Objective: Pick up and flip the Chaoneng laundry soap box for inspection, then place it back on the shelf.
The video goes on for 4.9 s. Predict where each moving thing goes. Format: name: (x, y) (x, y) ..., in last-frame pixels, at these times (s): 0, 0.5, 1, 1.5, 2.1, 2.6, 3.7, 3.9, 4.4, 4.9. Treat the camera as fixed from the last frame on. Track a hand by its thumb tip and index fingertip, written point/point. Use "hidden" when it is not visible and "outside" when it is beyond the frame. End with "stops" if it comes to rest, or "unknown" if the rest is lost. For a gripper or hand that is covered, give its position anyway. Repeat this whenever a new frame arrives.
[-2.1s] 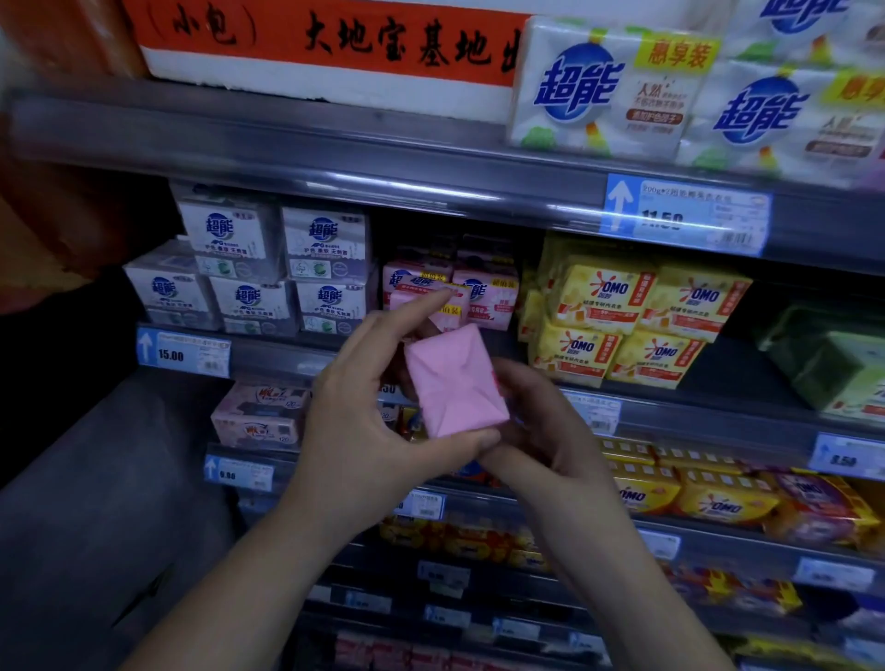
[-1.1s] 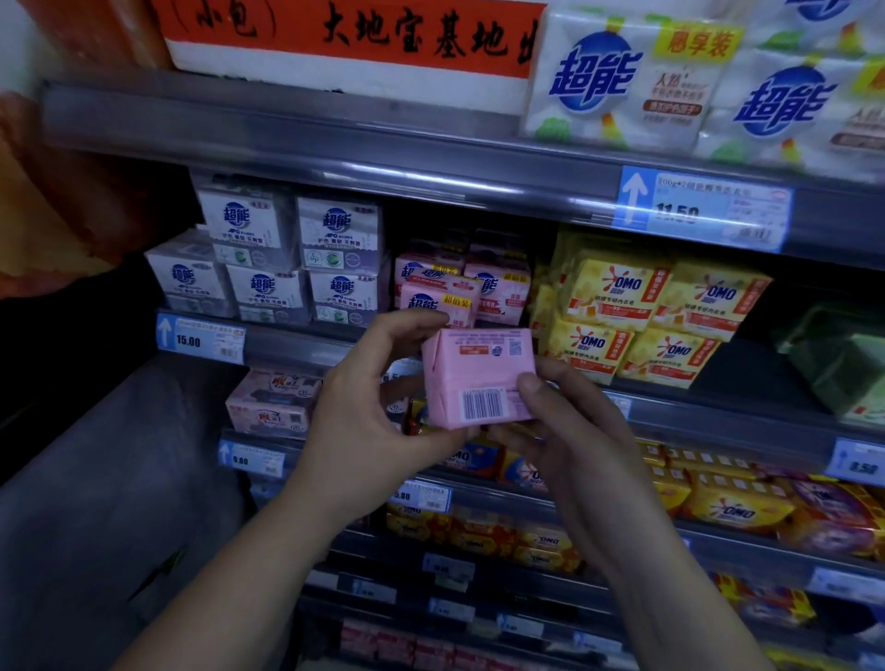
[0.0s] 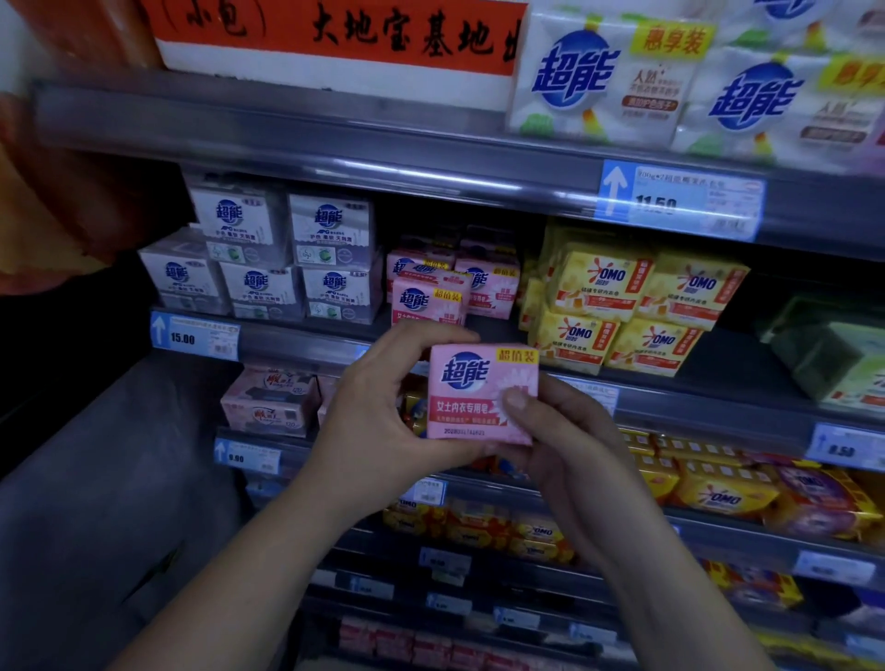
pink Chaoneng soap box: (483, 393) (503, 328) (491, 311) stops
pink Chaoneng soap box: (429, 303) (429, 303) (429, 303) (429, 303) (422, 288) (421, 345) (440, 380) (442, 376) (425, 382) (419, 342)
left hand: (495, 436)/(473, 340) (478, 343)/(463, 286) (468, 330)/(453, 284) (393, 336)/(377, 286) (404, 320)/(395, 288) (396, 340)/(384, 322) (409, 402)/(423, 337) (427, 412)/(419, 334) (423, 405)/(405, 327) (393, 348)/(382, 325)
right hand: (507, 393)/(483, 374) (521, 355)/(518, 317) (484, 382)/(516, 314) (424, 381)/(429, 326) (435, 372)/(463, 301) (442, 383)/(458, 346) (437, 438)/(461, 369) (479, 407)/(487, 361) (479, 387)/(453, 393) (426, 386)/(453, 336)

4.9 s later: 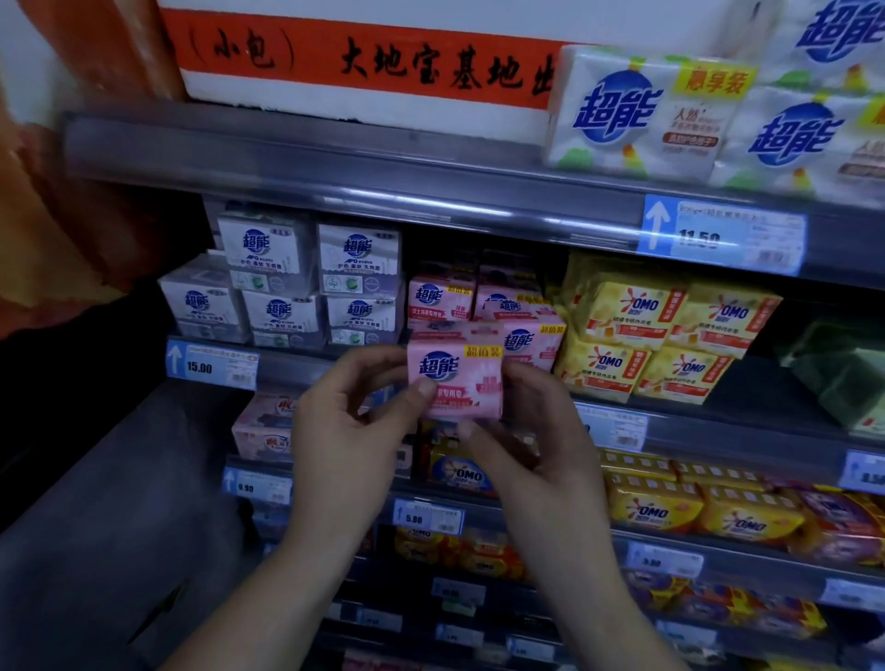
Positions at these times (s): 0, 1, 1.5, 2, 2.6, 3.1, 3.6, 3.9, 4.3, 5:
pink Chaoneng soap box: (455, 375) (436, 325) stops
white and grey Chaoneng soap box: (359, 257) (359, 257) (361, 264) (413, 382) (457, 422) (470, 427) (491, 429) (466, 444) (493, 438) (444, 423)
left hand: (427, 380)/(416, 357) (372, 345)/(373, 319) (358, 322)/(316, 255) (395, 374)/(366, 370) (430, 427)/(420, 379) (463, 486)/(437, 382) (471, 474)/(448, 391) (428, 417)/(442, 391) (480, 470)/(453, 371) (420, 434)/(388, 378)
right hand: (464, 421)/(494, 370) (452, 367)/(448, 335) (390, 321)/(375, 263) (428, 397)/(450, 384) (492, 413)/(496, 388) (486, 484)/(512, 377) (572, 401)/(491, 414) (535, 432)/(503, 443) (561, 436)/(504, 417) (471, 423)/(487, 399)

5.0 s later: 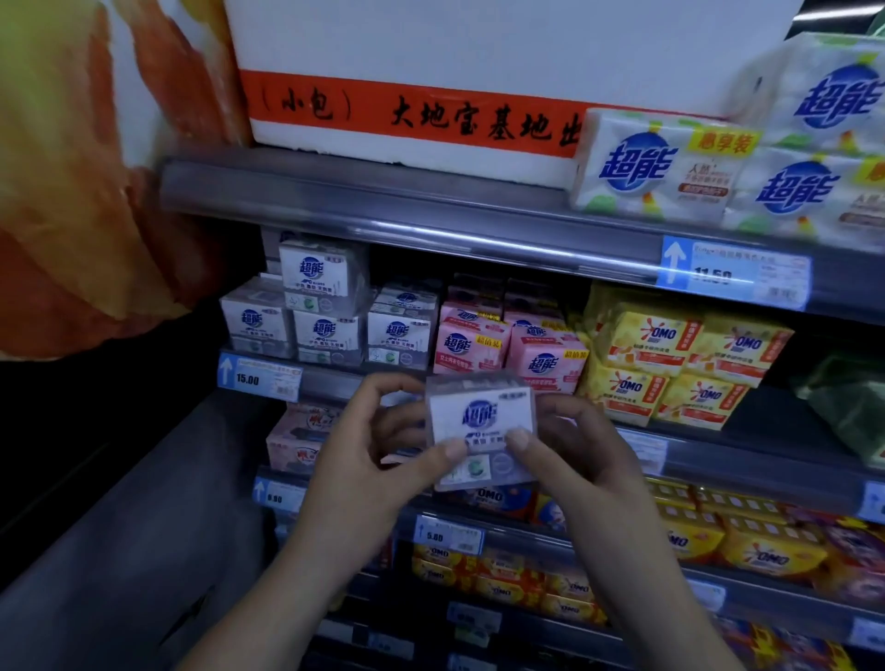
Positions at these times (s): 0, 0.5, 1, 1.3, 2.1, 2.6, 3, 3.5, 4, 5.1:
white and grey Chaoneng soap box: (481, 433) (449, 385) (418, 295) (410, 289) stops
white and grey Chaoneng soap box: (321, 277) (321, 277) (321, 277) (321, 277) (321, 277) (315, 281) (319, 334) (412, 465) (426, 450) (444, 451)
left hand: (460, 441)/(429, 391) (410, 382)/(410, 355) (396, 311)/(394, 277) (400, 337)/(379, 289) (361, 352)/(373, 315) (313, 316)/(301, 265) (272, 332)/(280, 347) (400, 478)/(357, 436) (406, 437)/(396, 425) (412, 461)/(415, 407)
right hand: (507, 433)/(519, 413) (462, 411)/(471, 407) (444, 322)/(452, 285) (440, 333)/(444, 293) (431, 341)/(424, 308) (348, 335)/(359, 266) (358, 389)/(349, 318) (434, 458)/(436, 427) (467, 435)/(445, 407) (469, 464)/(479, 406)

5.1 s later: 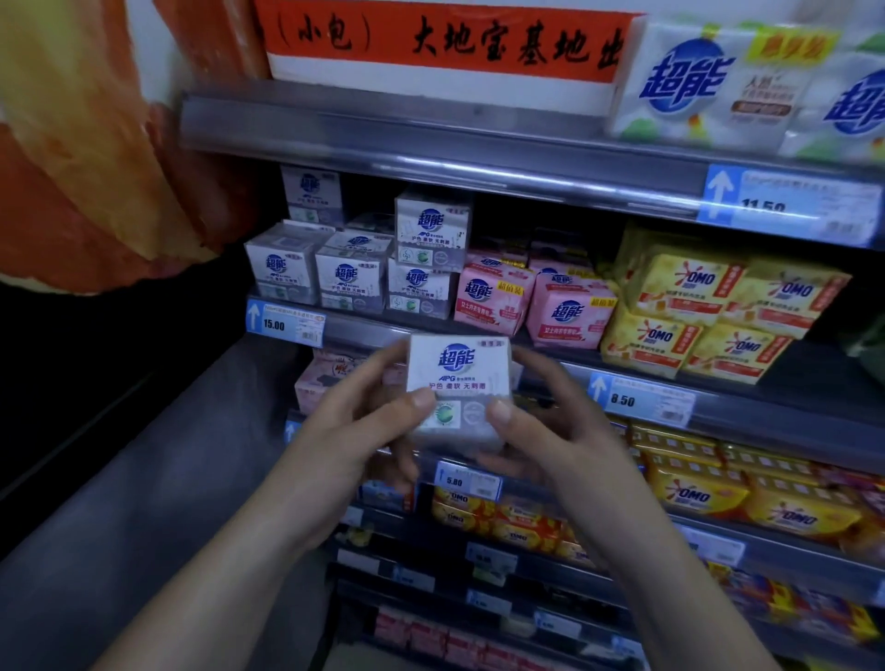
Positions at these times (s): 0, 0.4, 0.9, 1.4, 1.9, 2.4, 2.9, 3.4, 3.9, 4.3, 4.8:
white and grey Chaoneng soap box: (460, 389) (431, 410) (436, 389) (309, 275) (316, 215) (349, 221) stops
white and grey Chaoneng soap box: (285, 263) (285, 263) (285, 263) (285, 263) (285, 263) (285, 263) (285, 263) (275, 248) (296, 303) (370, 354) (475, 408)
left hand: (428, 395)/(434, 347) (383, 365)/(406, 416) (407, 409)/(406, 328) (288, 277)/(300, 260) (308, 236)/(292, 205) (344, 242)/(333, 223) (280, 310)/(237, 261) (265, 287)/(246, 251) (257, 304)/(237, 265) (343, 368)/(320, 328) (453, 421)/(428, 324)
right hand: (484, 400)/(498, 347) (540, 362)/(474, 383) (479, 369)/(416, 386) (319, 272)/(350, 260) (329, 257)/(345, 198) (353, 289)/(373, 224) (294, 332)/(299, 266) (308, 328)/(298, 243) (301, 332)/(314, 273) (379, 357)/(390, 317) (526, 363)/(481, 366)

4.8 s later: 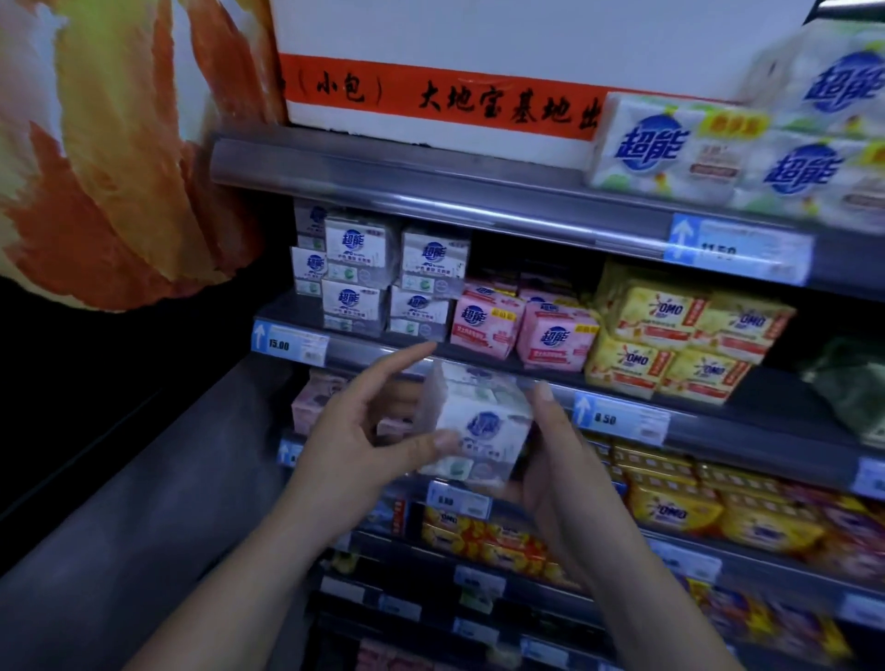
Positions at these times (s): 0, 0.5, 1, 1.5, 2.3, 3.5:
white and grey Chaoneng soap box: (473, 423) (473, 403) (479, 388) (470, 375) (409, 356) (303, 288)
left hand: (456, 433)/(433, 346) (470, 446)/(450, 340) (454, 395)/(430, 313) (441, 369)/(437, 358) (374, 383)/(362, 309) (271, 294)/(267, 273)
right hand: (522, 380)/(479, 384) (513, 390)/(480, 401) (538, 368)/(483, 388) (521, 371)/(497, 371) (436, 357)/(442, 339) (292, 340)/(298, 299)

